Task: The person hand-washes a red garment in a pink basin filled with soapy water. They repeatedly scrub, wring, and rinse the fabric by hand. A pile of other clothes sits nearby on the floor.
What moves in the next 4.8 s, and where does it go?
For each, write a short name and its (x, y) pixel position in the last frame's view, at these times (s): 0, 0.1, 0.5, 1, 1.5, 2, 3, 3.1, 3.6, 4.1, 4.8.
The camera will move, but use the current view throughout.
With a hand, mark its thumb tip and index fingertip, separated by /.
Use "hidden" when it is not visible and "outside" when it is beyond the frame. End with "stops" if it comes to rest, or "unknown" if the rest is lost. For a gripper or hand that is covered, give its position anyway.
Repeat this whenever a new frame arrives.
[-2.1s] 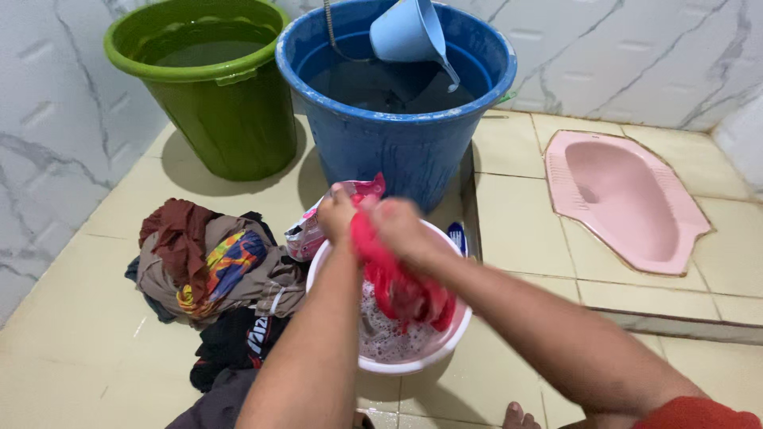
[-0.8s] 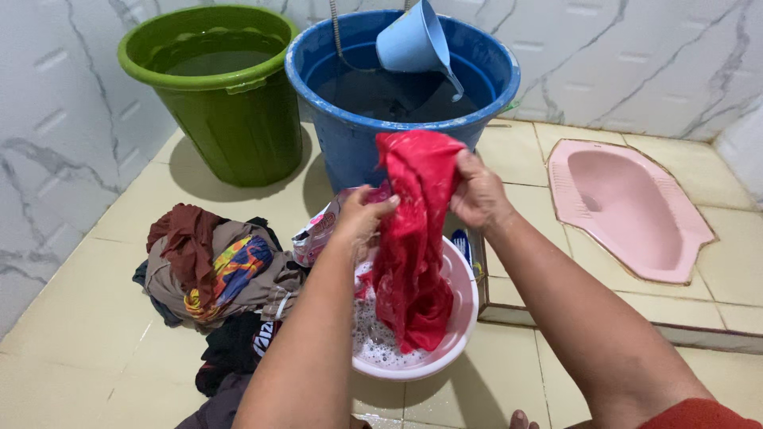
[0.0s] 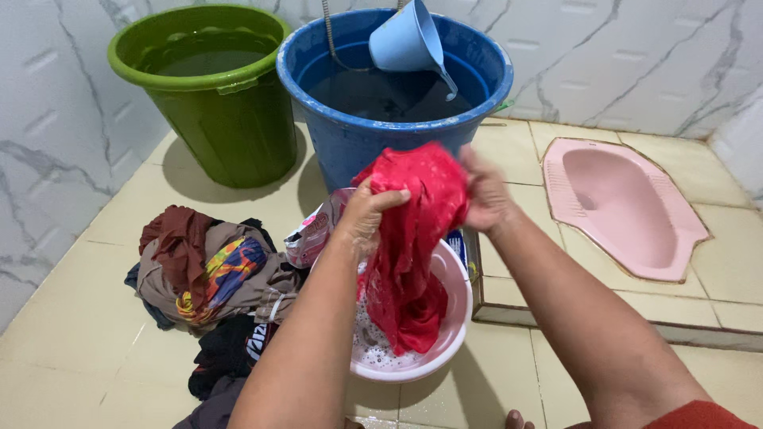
red garment: (409, 238) (407, 248) (409, 258) (403, 281) (403, 282) (404, 289) (431, 281) (423, 281) (400, 280) (398, 277) (408, 254)
left hand: (404, 190)/(400, 174) (407, 193)/(401, 178) (384, 206)/(393, 185) (402, 184)/(399, 211) (404, 193)/(401, 181) (397, 168)/(394, 194) (444, 208)/(436, 203) (440, 202)/(428, 202) (362, 194)/(373, 204) (365, 192)/(373, 197) (402, 184)/(390, 187)
right hand: (457, 161)/(438, 158) (431, 168)/(418, 169) (452, 174)/(441, 164) (400, 195)/(382, 200) (403, 193)/(383, 203) (396, 191)/(374, 204) (444, 166)/(424, 187) (430, 173)/(417, 192) (384, 208)/(375, 225) (392, 209)/(386, 223) (435, 176)/(420, 178)

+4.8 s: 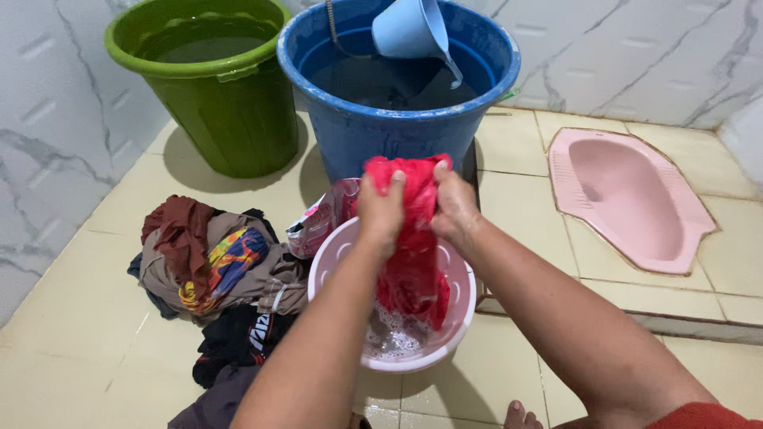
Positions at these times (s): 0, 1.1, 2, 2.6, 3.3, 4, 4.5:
red garment: (412, 244) (411, 260) (397, 233) (399, 249) (398, 254) (407, 267) (387, 255)
left hand: (407, 174)/(394, 177) (401, 170)/(397, 193) (445, 195)/(436, 188) (361, 159)/(362, 170) (382, 170)/(375, 195) (395, 174)/(388, 197) (352, 166)/(353, 181)
right hand: (439, 165)/(425, 168) (410, 180)/(394, 195) (444, 162)/(427, 175) (396, 215)/(385, 208) (403, 179)/(383, 192) (408, 185)/(396, 196) (376, 186)/(357, 205)

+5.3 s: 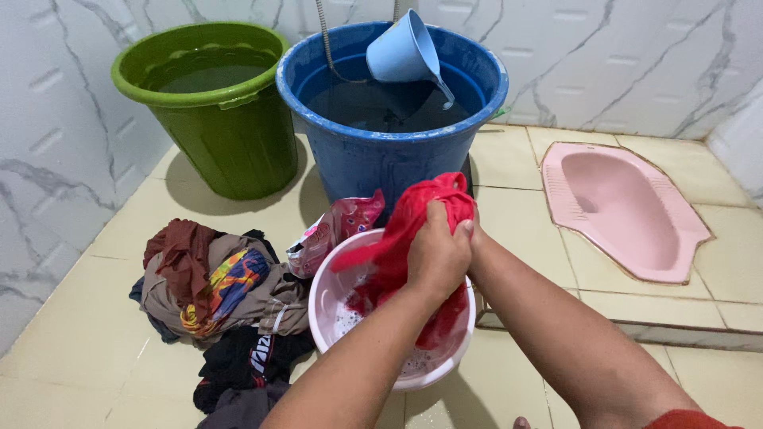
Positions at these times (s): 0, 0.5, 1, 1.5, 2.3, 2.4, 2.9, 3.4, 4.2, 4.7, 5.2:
red garment: (399, 253) (387, 263) (407, 295) (399, 289) (376, 256) (391, 260) (378, 263) (410, 303) (397, 312) (404, 304) (400, 315)
left hand: (454, 218)/(432, 212) (443, 209)/(432, 220) (398, 215)/(398, 203) (369, 184)/(369, 215) (424, 230)/(407, 209) (450, 227)/(440, 218) (433, 204)/(418, 217) (410, 204)/(407, 220) (398, 268)/(391, 253) (402, 240)/(397, 249) (381, 228)/(384, 251)
right hand: (449, 194)/(428, 196) (443, 199)/(418, 205) (416, 194)/(399, 214) (388, 195)/(370, 213) (437, 186)/(412, 202) (440, 189)/(417, 203) (423, 193)/(409, 203) (409, 224)/(411, 228) (398, 226)/(382, 243) (417, 233)/(403, 240) (403, 240)/(384, 253)

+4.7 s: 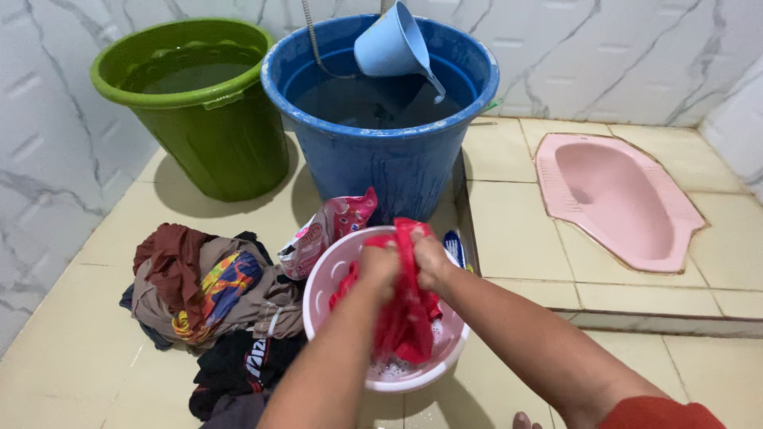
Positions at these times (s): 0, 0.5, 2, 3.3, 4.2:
red garment: (401, 300) (397, 311) (413, 301) (396, 263) (390, 276)
left hand: (398, 237)/(393, 246) (376, 225)/(380, 248) (409, 216)/(402, 234) (399, 209)/(382, 196) (355, 196)/(355, 201)
right hand: (413, 229)/(398, 237) (399, 236)/(379, 250) (397, 219)/(390, 231) (408, 188)/(392, 196) (373, 252)/(364, 247)

